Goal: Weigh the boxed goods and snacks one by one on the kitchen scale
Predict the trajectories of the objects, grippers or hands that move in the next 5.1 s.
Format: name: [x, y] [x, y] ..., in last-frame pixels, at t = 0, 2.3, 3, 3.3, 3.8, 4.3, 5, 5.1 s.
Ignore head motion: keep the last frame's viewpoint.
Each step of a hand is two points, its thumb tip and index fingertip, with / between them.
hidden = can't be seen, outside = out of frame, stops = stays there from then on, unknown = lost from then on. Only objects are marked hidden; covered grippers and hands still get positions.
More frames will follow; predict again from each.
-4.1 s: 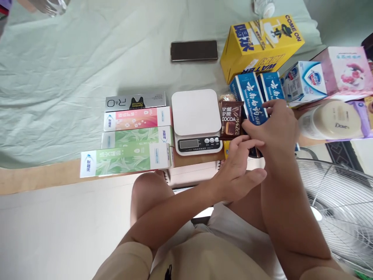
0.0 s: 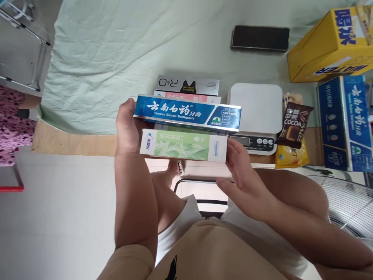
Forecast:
blue Yunnan Baiyao toothpaste box: [188, 113] [178, 106] [174, 107] [173, 108] [175, 110] [171, 112] [165, 116] [162, 115]
stack of green, pink and silver toothpaste boxes: [185, 131] [164, 119] [160, 119] [159, 118] [161, 120] [159, 122] [143, 127] [143, 129]
left hand: [129, 86]/[156, 98] [105, 74]/[137, 87] [99, 70]/[130, 76] [103, 67]/[137, 75] [104, 71]/[139, 79] [99, 74]/[133, 77] [89, 79]/[127, 84] [85, 79]/[127, 84]
right hand: [213, 177]/[220, 140] [215, 63]/[209, 66] [207, 71]/[204, 74] [203, 72]/[200, 71] [205, 74]/[203, 71] [198, 80]/[197, 76] [203, 93]/[203, 77] [209, 105]/[208, 76]

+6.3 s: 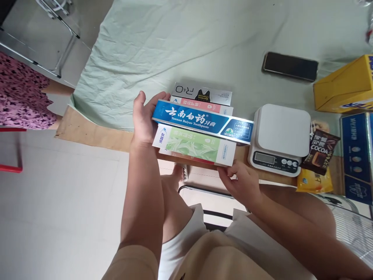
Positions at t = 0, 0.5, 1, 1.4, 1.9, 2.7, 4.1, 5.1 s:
blue Yunnan Baiyao toothpaste box: [203, 121] [202, 120] [200, 120] [201, 120] [198, 121] [197, 121] [191, 121] [187, 124]
stack of green, pink and silver toothpaste boxes: [197, 135] [193, 133] [192, 134] [194, 134] [194, 135] [194, 135] [193, 136] [188, 138]
left hand: [143, 84]/[169, 94] [134, 86]/[166, 95] [137, 87]/[166, 95] [136, 91]/[164, 97] [138, 92]/[163, 91] [130, 80]/[159, 88] [134, 76]/[163, 84] [131, 85]/[154, 91]
right hand: [219, 167]/[229, 179] [217, 160]/[232, 170] [225, 161]/[234, 167] [232, 144]/[244, 123] [237, 136]/[242, 120] [252, 124]/[249, 110] [242, 111]/[229, 104] [239, 111]/[228, 106]

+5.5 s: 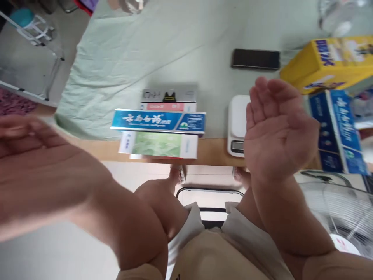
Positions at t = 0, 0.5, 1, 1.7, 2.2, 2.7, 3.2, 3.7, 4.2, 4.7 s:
blue Yunnan Baiyao toothpaste box: [159, 121] [159, 121] [159, 121] [159, 121] [159, 121] [159, 121] [159, 121] [160, 126] [149, 122] [153, 124]
blue Yunnan Baiyao toothpaste box: [341, 131] [368, 125] [370, 117] [256, 109] [263, 114] [219, 104] [180, 95] [169, 105] [156, 103] [159, 103]
stack of green, pink and silver toothpaste boxes: [163, 135] [163, 135] [163, 135] [163, 135] [163, 135] [163, 135] [163, 135] [163, 135] [163, 135] [174, 143]
right hand: [288, 107]/[273, 87] outside [362, 149]/outside [259, 138]/[268, 113] [262, 135]/[267, 114] unknown

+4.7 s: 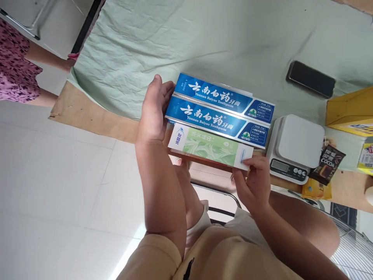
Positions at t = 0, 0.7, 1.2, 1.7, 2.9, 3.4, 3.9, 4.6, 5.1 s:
stack of green, pink and silver toothpaste boxes: [211, 142] [207, 141] [204, 140] [207, 137] stops
brown cocoa snack packet: [328, 164] [328, 164] [328, 164] [328, 164] [328, 164] [296, 141] [263, 126] stops
small yellow packet: [318, 189] [318, 189] [318, 189] [318, 189] [318, 189] [318, 189] [318, 189] [318, 189] [353, 184]
right hand: [233, 171]/[242, 163] [221, 165]/[239, 159] [223, 166]/[234, 162] outside [343, 156]/[337, 152] [299, 151]/[312, 140] [298, 153]/[295, 147] [315, 173]/[334, 158] [341, 176]/outside

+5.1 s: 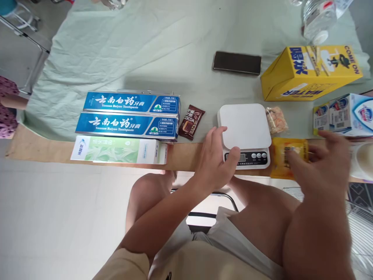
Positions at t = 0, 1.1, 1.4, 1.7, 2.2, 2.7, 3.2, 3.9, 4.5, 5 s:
brown cocoa snack packet: [191, 122] [191, 122] [191, 122] [191, 122] [191, 122] [191, 122] [191, 122] [191, 122] [186, 138] hidden
small yellow packet: [289, 158] [306, 139] [249, 123] [250, 125] [246, 125] [248, 117] [254, 123] [228, 114] [194, 121] [192, 127]
left hand: [239, 146]/[227, 129] [236, 137]/[227, 120] [229, 130]/[220, 116] [232, 133]/[225, 119] [233, 136]/[225, 123] [226, 145]/[219, 128] [232, 138]/[226, 126] [218, 148]/[212, 128] [212, 169]/[207, 157] [201, 161]/[198, 159]
right hand: [283, 151]/[312, 134] [284, 139]/[312, 116] [242, 126]/[253, 106] [275, 131]/[275, 125] [242, 136]/[246, 120] [256, 122]/[257, 109] [253, 129]/[258, 115] [222, 126]/[223, 108] [189, 126]/[190, 116] [190, 134]/[188, 121]

